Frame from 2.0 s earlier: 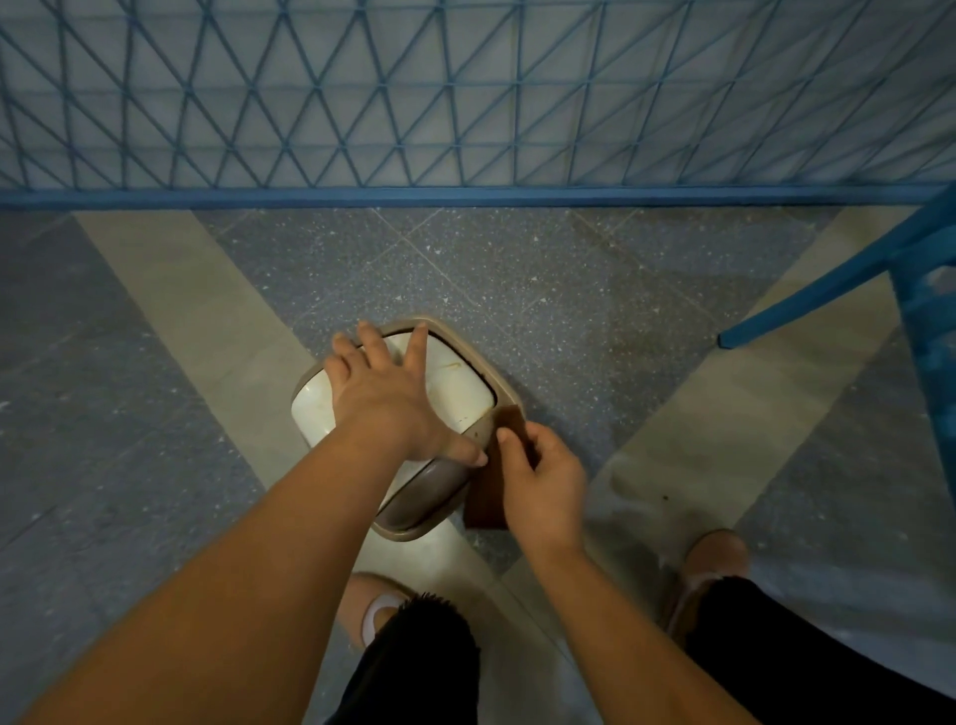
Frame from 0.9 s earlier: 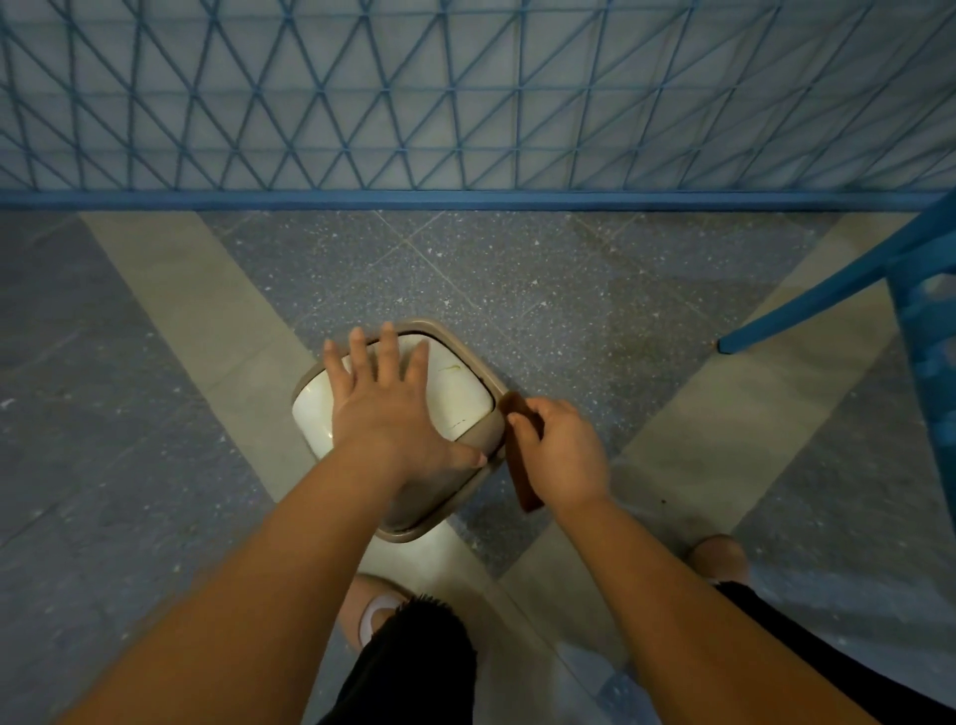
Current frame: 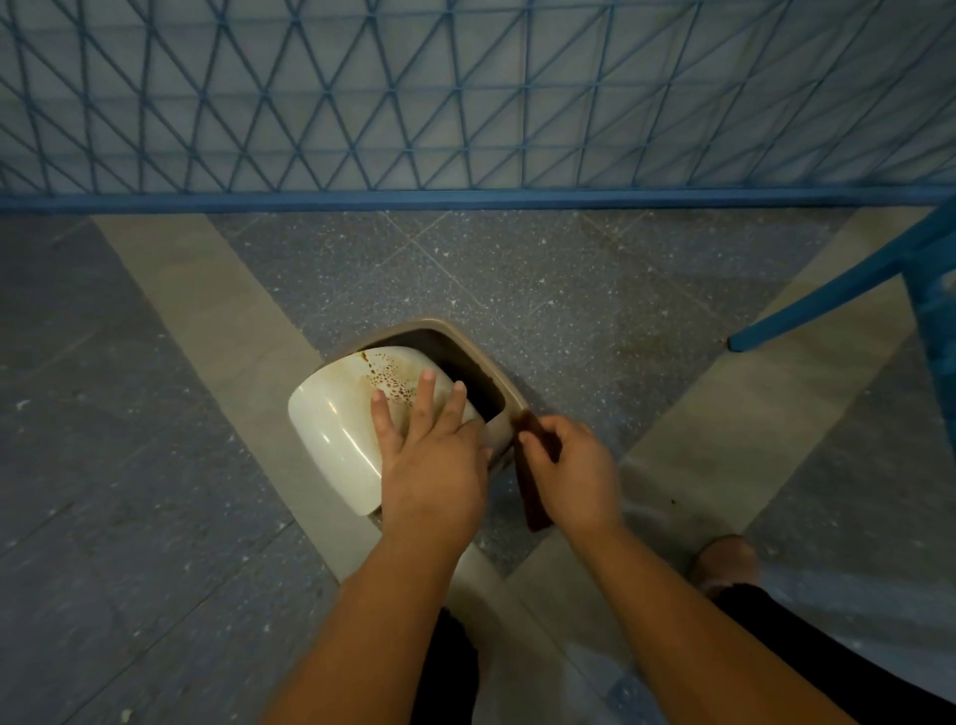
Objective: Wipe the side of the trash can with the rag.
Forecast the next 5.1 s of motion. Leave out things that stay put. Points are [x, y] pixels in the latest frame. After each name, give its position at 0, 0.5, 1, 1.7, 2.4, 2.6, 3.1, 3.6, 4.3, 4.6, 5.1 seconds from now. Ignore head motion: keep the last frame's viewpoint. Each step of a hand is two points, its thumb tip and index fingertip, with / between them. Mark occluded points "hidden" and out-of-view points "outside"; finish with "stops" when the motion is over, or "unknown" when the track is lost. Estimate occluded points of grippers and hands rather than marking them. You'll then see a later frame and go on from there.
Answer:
brown trash can with white swing lid: [409, 422] [423, 403] [435, 380] [433, 380] [453, 372] stops
dark brown rag: [535, 469] [555, 447] [551, 436] [544, 466] [548, 438] [546, 440] [546, 437] [552, 403] [550, 376] [523, 393] [527, 396]
left hand: [493, 433]/[488, 409] [505, 396]/[504, 389] [518, 367]/[512, 370] [477, 451]/[493, 361] [520, 415]/[521, 337] [519, 416]/[522, 337] [520, 415]/[521, 337] [519, 411]/[518, 333] [520, 417]/[515, 330] [514, 416]/[479, 313] [522, 418]/[487, 314]
right hand: [525, 427]/[529, 424] [548, 407]/[544, 399] [546, 396]/[542, 394] [548, 419]/[546, 420] [546, 388]/[546, 395] [542, 396]/[549, 402] [540, 391]/[552, 394] [548, 359]/[560, 359] [555, 349]/[559, 340] [517, 368]/[506, 350] [533, 370]/[528, 352]

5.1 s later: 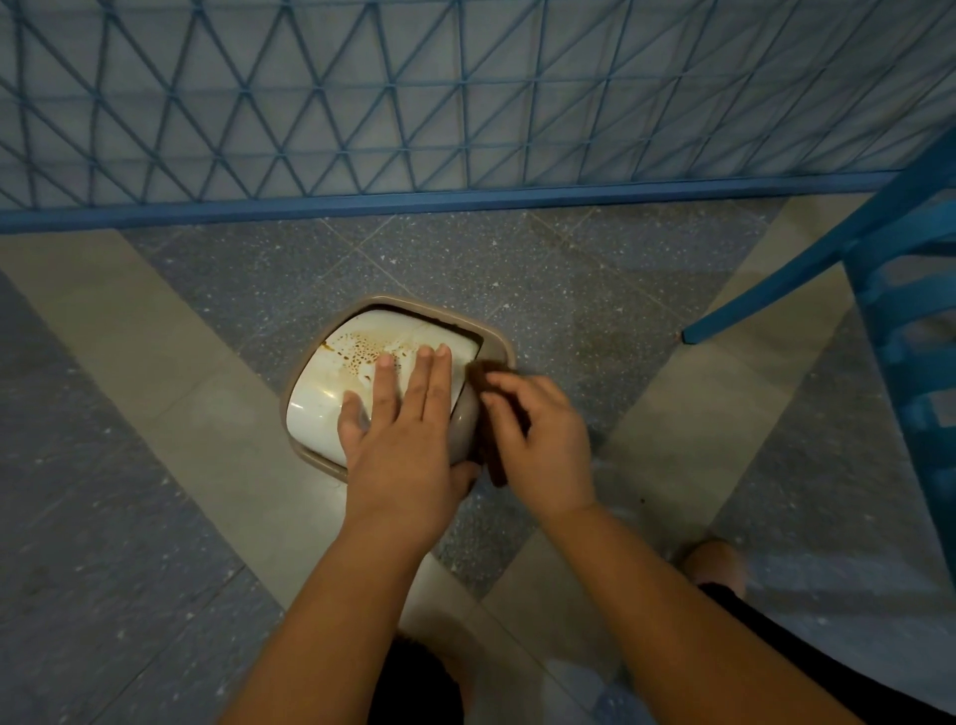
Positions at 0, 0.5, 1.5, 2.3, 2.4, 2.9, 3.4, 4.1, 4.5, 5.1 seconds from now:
dark brown rag: [488, 419] [507, 416] [502, 399] [536, 448] [512, 443] [504, 435] [499, 467] [508, 377] [511, 542] [521, 438]
left hand: [484, 444]/[438, 335] [428, 458]/[460, 354] [438, 456]/[459, 349] [437, 460]/[457, 348] [437, 461]/[456, 347] [440, 459]/[459, 349] [445, 461]/[460, 347] [446, 459]/[460, 348] [478, 449]/[463, 336] [490, 449]/[460, 334]
right hand: [492, 391]/[485, 371] [503, 432]/[492, 409] [504, 363]/[483, 353] [526, 408]/[524, 407] [500, 410]/[500, 401] [496, 394]/[507, 384] [485, 431]/[499, 422] [502, 347]/[520, 339] [502, 503]/[506, 493] [514, 404]/[514, 394]

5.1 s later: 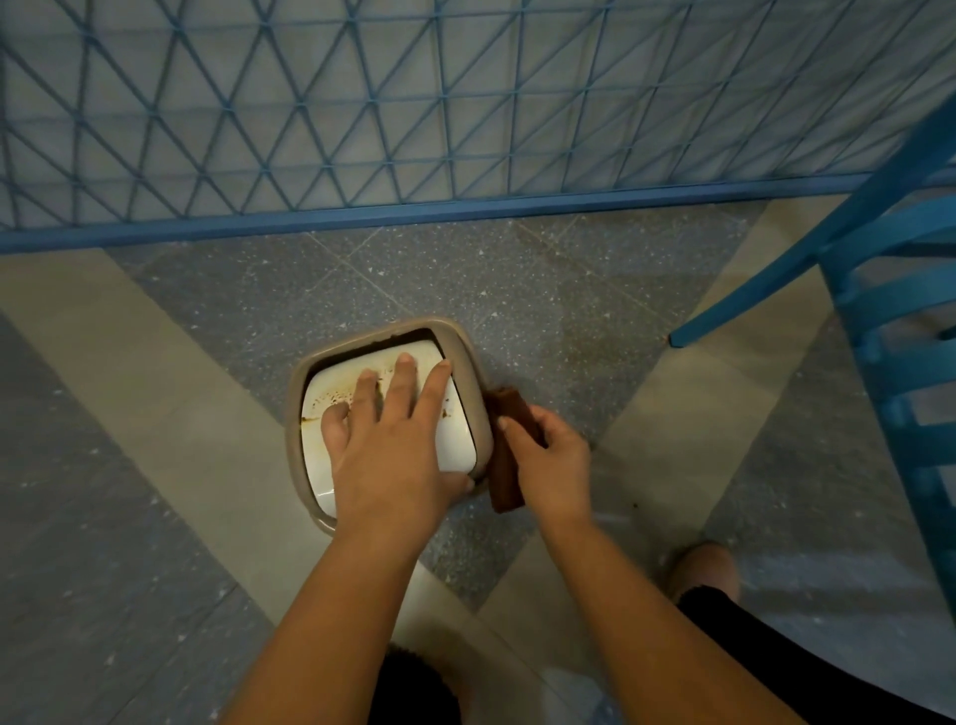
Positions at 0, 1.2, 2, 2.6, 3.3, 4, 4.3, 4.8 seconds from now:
brown trash can with white swing lid: [390, 423] [395, 423] [381, 425] [376, 415] [368, 410] [371, 406] [378, 421] [373, 422]
dark brown rag: [506, 448] [522, 454] [457, 338] [487, 399] [487, 431] [490, 430] [532, 507] [496, 473]
left hand: [475, 461]/[442, 346] [475, 456]/[441, 344] [468, 446]/[415, 340] [449, 451]/[417, 341] [437, 458]/[421, 343] [455, 462]/[425, 342] [488, 446]/[409, 320] [409, 460]/[379, 348]
right hand: [499, 415]/[498, 405] [517, 419]/[538, 412] [443, 342]/[446, 333] [490, 406]/[463, 374] [484, 452]/[462, 411] [476, 452]/[464, 413] [534, 480]/[517, 450] [499, 449]/[497, 411]

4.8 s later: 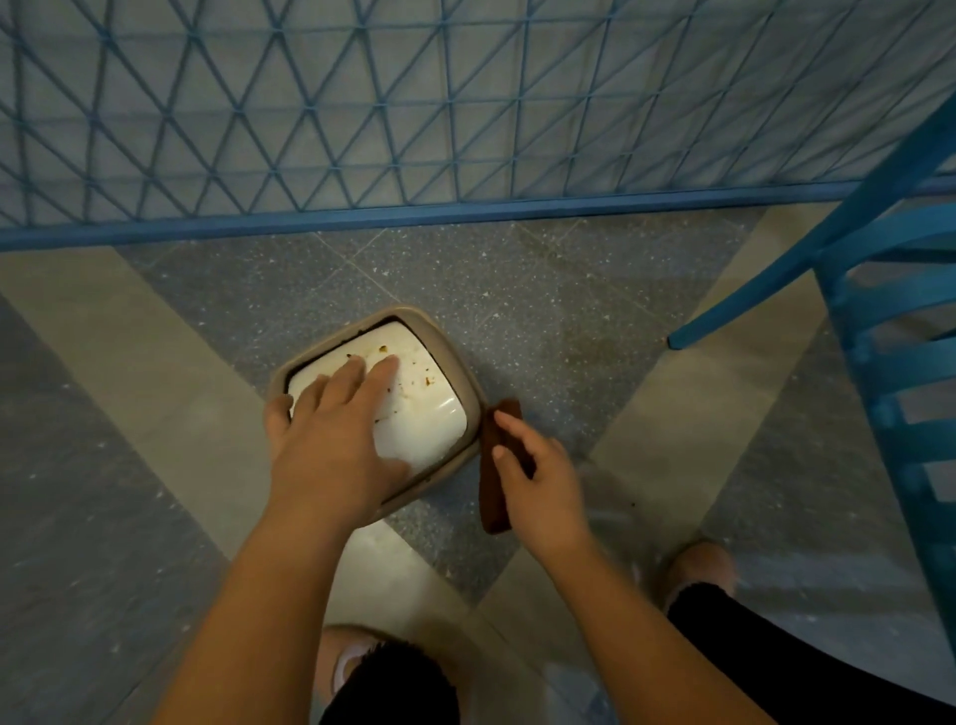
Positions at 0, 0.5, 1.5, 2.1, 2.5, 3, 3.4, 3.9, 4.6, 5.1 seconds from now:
brown trash can with white swing lid: [379, 414] [390, 416] [391, 415] [398, 409] [387, 418] [389, 410] [391, 409] [395, 406] [414, 410] [423, 404]
dark brown rag: [497, 466] [487, 490] [454, 529] [475, 509] [524, 446] [498, 427] [484, 494] [466, 566] [532, 468] [518, 495]
left hand: [414, 451]/[386, 343] [450, 436]/[395, 336] [447, 439]/[394, 337] [476, 404]/[398, 325] [444, 395]/[397, 317] [444, 452]/[411, 343] [439, 451]/[414, 343] [456, 436]/[413, 337] [474, 461]/[465, 341] [491, 450]/[481, 356]
right hand: [501, 442]/[499, 406] [489, 462]/[478, 432] [450, 499]/[445, 466] [465, 486]/[457, 466] [524, 417]/[516, 398] [487, 398]/[488, 381] [478, 465]/[472, 450] [458, 529]/[449, 516] [530, 435]/[531, 419] [515, 464]/[515, 449]

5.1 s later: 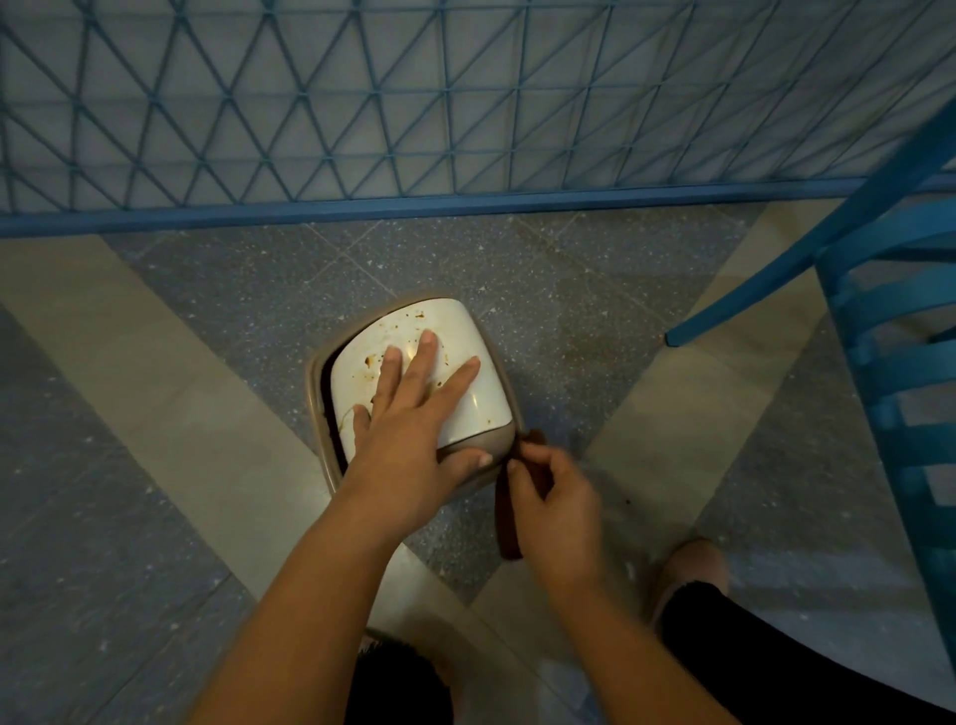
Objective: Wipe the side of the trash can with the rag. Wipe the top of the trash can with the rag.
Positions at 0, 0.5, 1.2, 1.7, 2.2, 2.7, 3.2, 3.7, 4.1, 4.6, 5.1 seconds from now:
brown trash can with white swing lid: [417, 404] [417, 400] [422, 386] [424, 391] [419, 403] [422, 408] [436, 464] [447, 441] [458, 430] [458, 412] [462, 402]
dark brown rag: [514, 496] [510, 493] [497, 332] [550, 479] [550, 385] [511, 363] [528, 372] [489, 327] [527, 368] [547, 420] [538, 351]
left hand: [486, 451]/[477, 354] [489, 443]/[477, 346] [486, 440]/[484, 346] [492, 433]/[480, 342] [472, 395]/[434, 319] [365, 330]/[360, 307] [525, 485]/[401, 368] [497, 487]/[412, 336] [479, 491]/[442, 320] [438, 483]/[458, 311] [437, 470]/[468, 303]
right hand: [511, 464]/[511, 449] [509, 460]/[508, 450] [475, 308]/[465, 306] [528, 444]/[523, 438] [563, 354]/[563, 315] [508, 343]/[515, 311] [525, 386]/[528, 342] [501, 341]/[485, 317] [535, 394]/[518, 356] [537, 443]/[537, 402] [537, 373]/[531, 338]

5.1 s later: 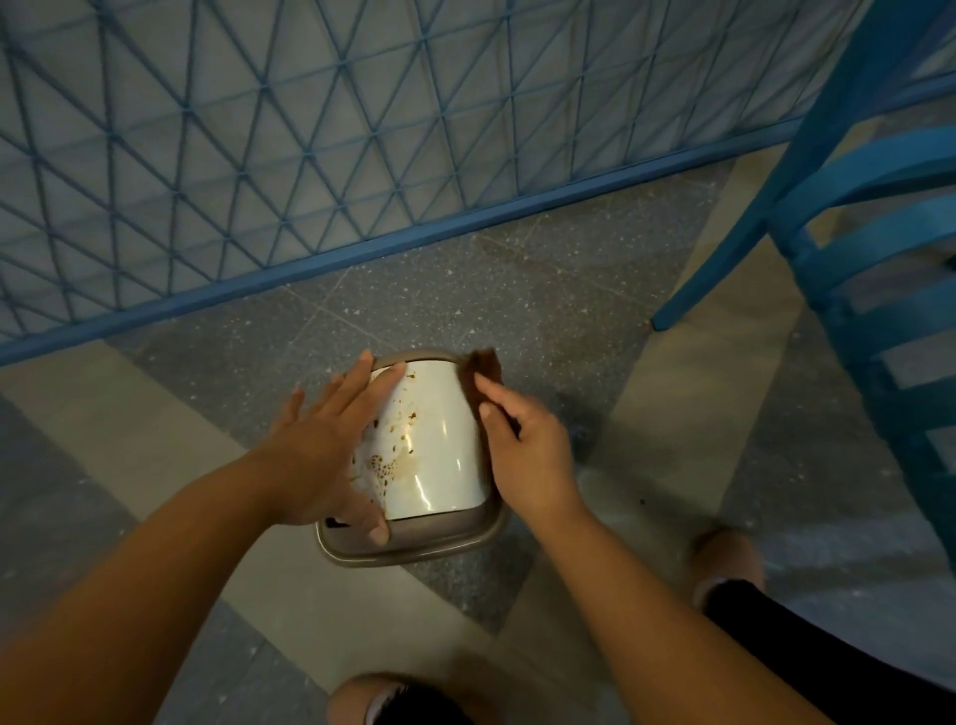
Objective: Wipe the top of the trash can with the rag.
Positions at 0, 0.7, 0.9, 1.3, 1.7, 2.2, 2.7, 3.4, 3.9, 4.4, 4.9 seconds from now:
dark brown rag: [484, 386] [490, 392] [503, 453] [486, 387] [492, 428] [425, 451] [421, 434] [442, 399] [441, 403] [463, 390] [476, 418]
left hand: [398, 530]/[396, 358] [398, 532]/[397, 357] [400, 531]/[396, 356] [402, 529]/[395, 354] [415, 533]/[391, 357] [421, 532]/[373, 361] stops
right hand: [486, 408]/[475, 374] [492, 409]/[482, 380] [502, 469]/[495, 434] [485, 400]/[479, 368] [496, 451]/[481, 414] [458, 479]/[423, 459] [439, 452]/[416, 431] [456, 413]/[438, 400] [454, 423]/[438, 403] [472, 400]/[448, 382] [484, 436]/[462, 417]

